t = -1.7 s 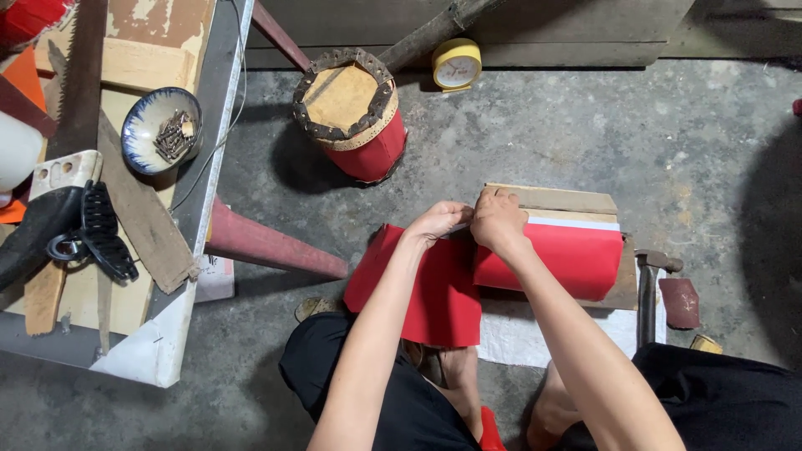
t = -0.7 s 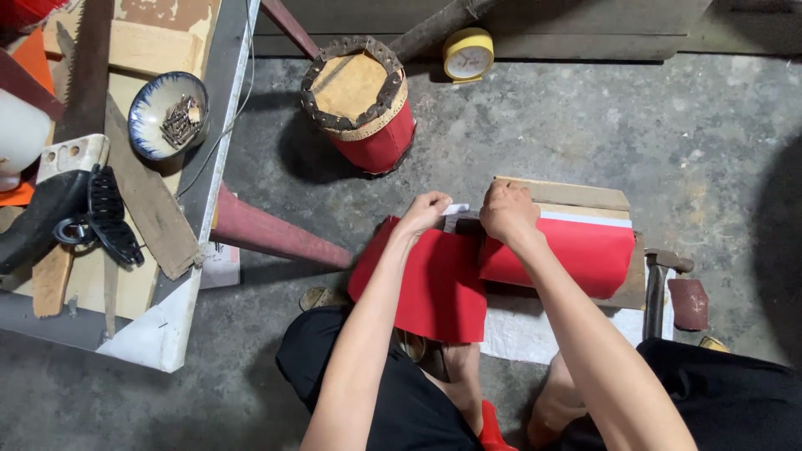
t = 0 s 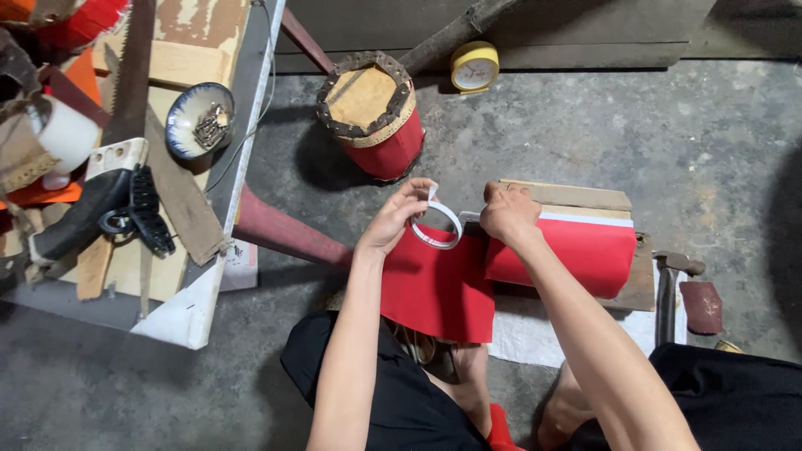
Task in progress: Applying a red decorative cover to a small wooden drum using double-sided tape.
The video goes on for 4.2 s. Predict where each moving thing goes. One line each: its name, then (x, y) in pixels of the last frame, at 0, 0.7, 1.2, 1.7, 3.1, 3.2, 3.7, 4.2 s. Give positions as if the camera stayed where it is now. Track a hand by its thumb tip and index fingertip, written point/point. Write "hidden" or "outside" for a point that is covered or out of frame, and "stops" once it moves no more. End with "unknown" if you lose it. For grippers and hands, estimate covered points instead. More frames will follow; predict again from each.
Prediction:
white double-sided tape roll: (436, 224) (491, 286) (531, 308) (537, 308) (116, 173) (115, 144) stops
left hand: (428, 204)/(434, 180) (477, 290)/(498, 260) (545, 325)/(567, 302) (552, 333)/(568, 300) (123, 208)/(53, 152) (119, 170)/(63, 112) (111, 178)/(89, 121) (438, 298)/(433, 255)
right hand: (492, 210)/(491, 201) (513, 301)/(515, 259) (556, 313)/(554, 300) (562, 310)/(565, 312) (626, 274)/(637, 264) (623, 272)/(634, 263) (621, 270)/(626, 263) (613, 281)/(609, 275)

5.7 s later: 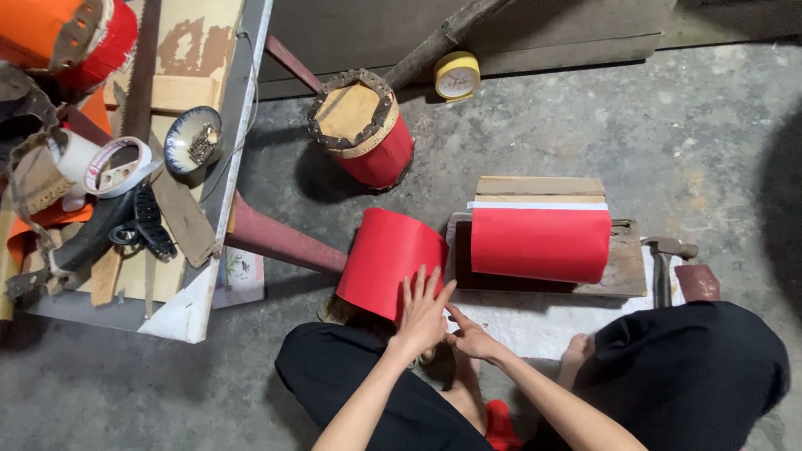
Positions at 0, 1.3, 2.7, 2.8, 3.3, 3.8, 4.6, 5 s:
wooden drum shell with red cover: (540, 229) (538, 225) (554, 217) (554, 216) (550, 222) (550, 225) (552, 220) (540, 226)
loose curved red sheet: (392, 264) (407, 273) stops
left hand: (441, 320)/(453, 283) (457, 213)/(458, 209) (477, 205)/(475, 206) (481, 199)/(484, 201) (472, 201)/(470, 213) (457, 207)/(477, 215) (458, 213)/(476, 218) (452, 219)/(465, 222)
right hand: (440, 337)/(440, 301) (622, 229)/(621, 214) (641, 203)/(611, 199) (643, 201)/(612, 198) (631, 227)/(606, 218) (628, 235)/(604, 226) (625, 236)/(604, 227) (609, 236)/(599, 232)

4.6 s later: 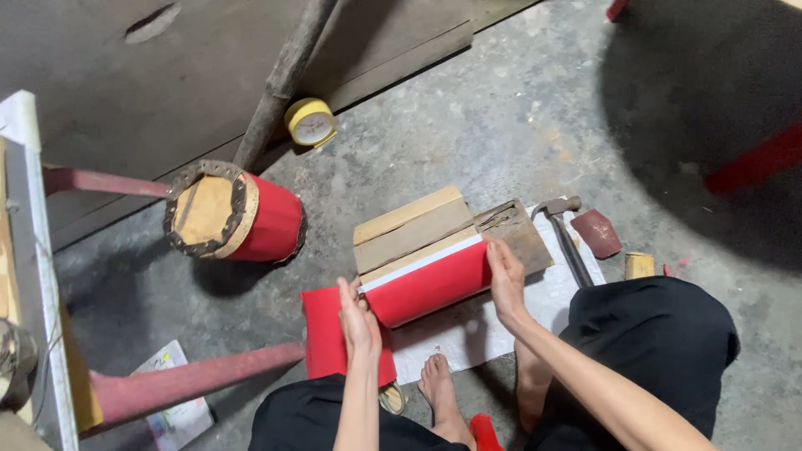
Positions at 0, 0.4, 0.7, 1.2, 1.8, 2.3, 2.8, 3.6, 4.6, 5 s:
left hand: (340, 279)/(364, 272) (339, 285)/(360, 276) (350, 291)/(357, 281) (355, 299)/(359, 290) stops
right hand: (490, 243)/(473, 238) (482, 243)/(474, 242) (477, 244)/(479, 240) (479, 235)/(477, 235) (364, 305)/(357, 299) (354, 298)/(356, 298) stops

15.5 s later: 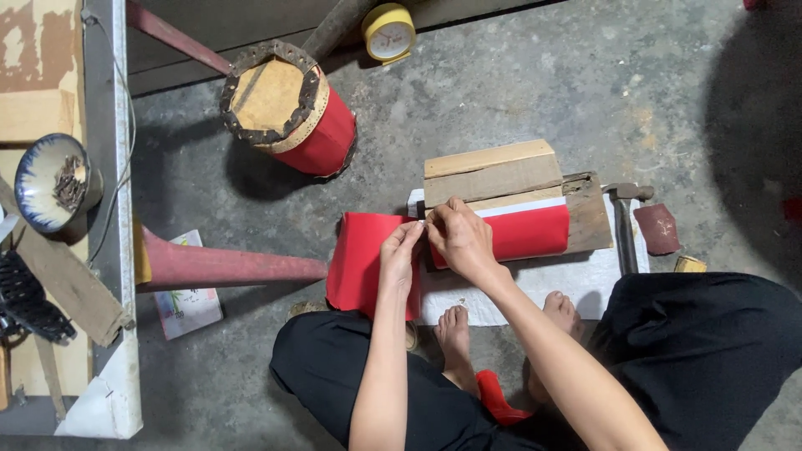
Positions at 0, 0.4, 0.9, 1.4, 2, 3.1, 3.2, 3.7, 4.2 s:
wooden drum shell with red cover: (496, 203) (497, 204) (500, 207) (515, 209) (529, 214) (511, 222) (508, 218) (496, 209) (489, 196)
right hand: (430, 229)/(433, 230) (431, 232)/(433, 232) (554, 190)/(557, 190) (561, 187)/(558, 189) (589, 197)/(589, 196) (591, 202)/(581, 202) (607, 200)/(610, 192) (438, 236)/(437, 230) (429, 222)/(430, 219)

